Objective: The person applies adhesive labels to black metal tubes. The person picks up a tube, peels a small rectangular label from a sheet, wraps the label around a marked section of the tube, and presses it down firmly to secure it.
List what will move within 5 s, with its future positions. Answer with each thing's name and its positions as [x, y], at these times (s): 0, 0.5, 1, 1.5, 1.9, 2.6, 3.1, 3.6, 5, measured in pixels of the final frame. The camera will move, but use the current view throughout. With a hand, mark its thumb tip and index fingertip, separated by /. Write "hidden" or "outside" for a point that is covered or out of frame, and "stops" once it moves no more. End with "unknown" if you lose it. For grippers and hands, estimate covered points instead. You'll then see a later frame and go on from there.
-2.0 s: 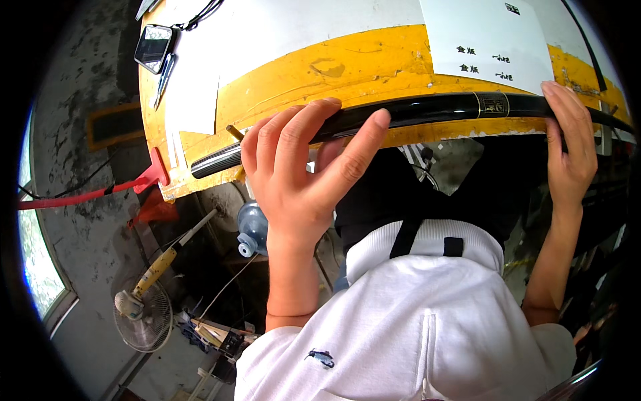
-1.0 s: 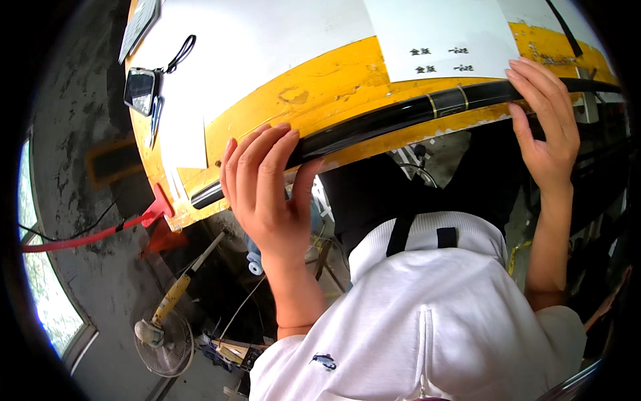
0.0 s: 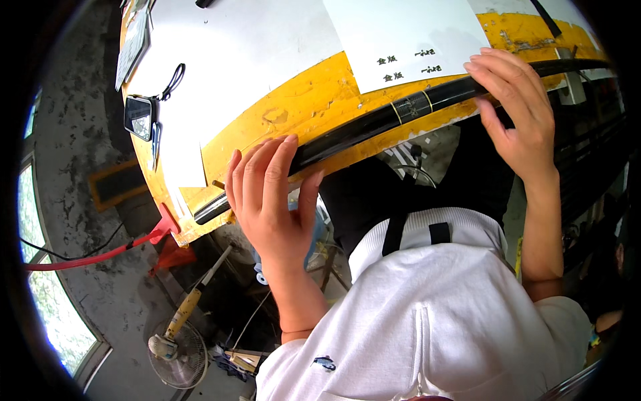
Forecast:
black tube with gold rings: [426, 102] [472, 86] [472, 86] [472, 86] [472, 86] [472, 86] [471, 90] hidden hidden
clear label with gold script: [425, 52] [425, 52] [425, 52] [425, 52] [427, 23] [445, 14] [574, 81] hidden hidden
white label backing sheet: [405, 32] [399, 28] [394, 9] stops
left hand: [317, 165]/[292, 138] [398, 108]/[370, 72] [430, 95]/[388, 53] [444, 95]/[387, 53] [441, 96]/[386, 52] [435, 88]/[392, 48] [389, 130]/[369, 97] [553, 166]/[531, 131] [526, 201]/[518, 186]
right hand: [486, 95]/[474, 68] [442, 51]/[432, 24] [449, 22]/outside [453, 39]/[444, 23] [440, 23]/[446, 13] [446, 9]/[456, 10] [560, 67]/[555, 54] unknown

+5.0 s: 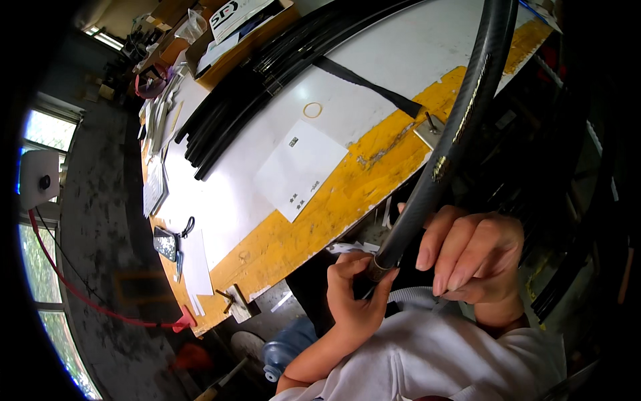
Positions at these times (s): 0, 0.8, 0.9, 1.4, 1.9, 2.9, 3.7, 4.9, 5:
black tube with gold rings: [456, 135] [386, 136] [364, 134] [352, 168] [369, 176] [380, 179] [379, 181] [373, 186] [377, 186]
clear label with gold script: hidden [445, 227] [423, 227] [363, 241] [363, 240] [373, 244] [370, 245] [380, 238] [383, 240]
left hand: [395, 270]/[363, 264] [378, 227]/[388, 184] [369, 222]/[375, 172] [336, 271]/[364, 183] [357, 259]/[368, 193] [364, 251]/[379, 194] [360, 245]/[382, 195] [337, 247]/[386, 202] [343, 247]/[384, 200]
right hand: [445, 296]/[457, 280] [457, 220]/[469, 208] [431, 223]/[446, 208] [389, 235]/[405, 226] [390, 235]/[407, 233] [403, 239]/[421, 236] [398, 235]/[413, 232] [406, 242]/[413, 225] [409, 243]/[415, 227]

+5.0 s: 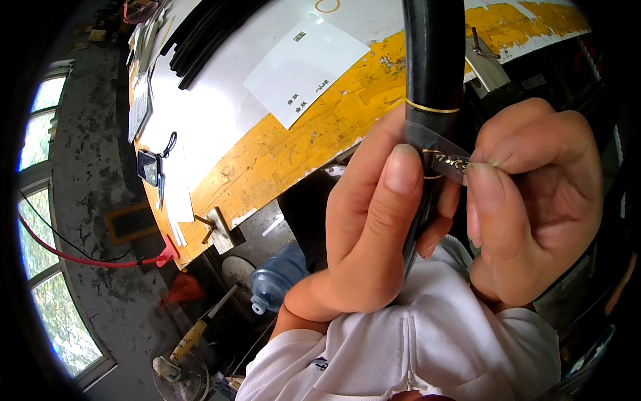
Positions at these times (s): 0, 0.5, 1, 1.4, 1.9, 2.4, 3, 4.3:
black tube with gold rings: [436, 65] [408, 63] [432, 71] [437, 70] [439, 69] [439, 68] [441, 69] [432, 78]
clear label with gold script: [440, 153] [461, 195] [430, 160] [427, 162] [432, 156] [429, 159] [437, 160] [430, 161]
left hand: [374, 152]/[433, 98] [377, 150]/[410, 88] [384, 160]/[427, 96] [397, 160]/[440, 100] [401, 161]/[446, 102] [389, 163]/[441, 108] [381, 164]/[462, 132] [348, 158]/[462, 150]
right hand: [481, 169]/[498, 142] [513, 200]/[522, 181] [476, 163]/[498, 158] [474, 168]/[504, 159] [480, 159]/[502, 156] [483, 159]/[497, 152] [492, 158]/[521, 127] [478, 172]/[506, 120]

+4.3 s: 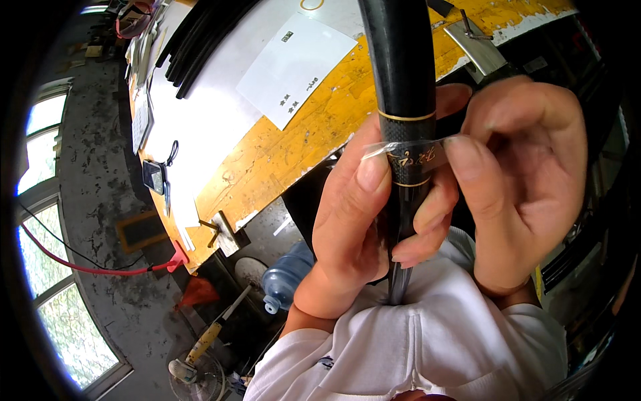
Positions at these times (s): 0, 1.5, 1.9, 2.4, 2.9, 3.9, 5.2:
black tube with gold rings: [404, 65] [446, 73] [532, 35] hidden [358, 12] [366, 103] [318, 131]
clear label with gold script: [409, 154] [440, 141] [519, 59] hidden hidden hidden hidden
left hand: [320, 158]/[447, 140] [448, 206]/[440, 166] [496, 179]/[486, 116] [395, 187]/[392, 164] [343, 163]/[290, 119] [299, 161]/[288, 144] [338, 152]/[300, 113]
right hand: [466, 162]/[492, 103] [409, 159]/[399, 85] unknown

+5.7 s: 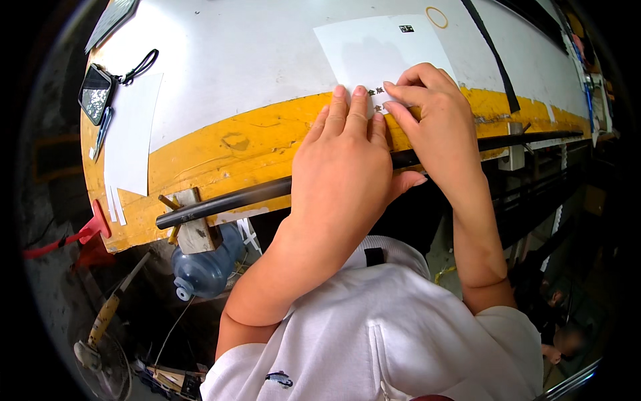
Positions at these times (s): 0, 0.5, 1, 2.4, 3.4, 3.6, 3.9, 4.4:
black tube with gold rings: [409, 157] [409, 157] [409, 157] [409, 157] [409, 157] [363, 164] [352, 174] [275, 190]
clear label with two gold characters: [375, 91] [375, 91] [376, 90] [260, 259] [182, 217] [190, 223] [204, 216] [196, 218]
left hand: [405, 172]/[378, 113] [402, 165]/[376, 113] [399, 162]/[376, 116] [256, 247]/[249, 251] [175, 216]/[171, 224] [165, 217]/[159, 211] [169, 221]/[168, 206] [191, 214]/[186, 218]
right hand: [394, 103]/[391, 83] [395, 91]/[404, 81] [389, 77]/[397, 77] [305, 239]/[311, 233] [232, 204]/[223, 201] [232, 212]/[226, 209] [245, 214]/[246, 208] [241, 208]/[239, 207]

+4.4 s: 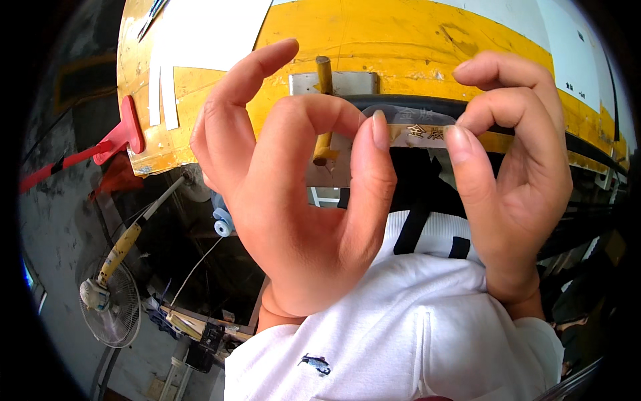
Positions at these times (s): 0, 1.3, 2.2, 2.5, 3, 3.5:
black tube with gold rings: [571, 142] [571, 142] [571, 142] [571, 142] [544, 134] [611, 262]
clear label with two gold characters: [411, 126] [396, 117] [410, 117] [401, 116] [397, 110] [537, 290]
left hand: [365, 119]/[346, 123] [367, 114]/[343, 130] [364, 113]/[346, 129] [360, 110]/[337, 132] [351, 102]/[332, 116] [500, 333]/[494, 280]
right hand: [460, 135]/[471, 134] [447, 127]/[456, 120] [442, 172]/[415, 117] [450, 173]/[447, 107] [513, 141]/[511, 102] unknown

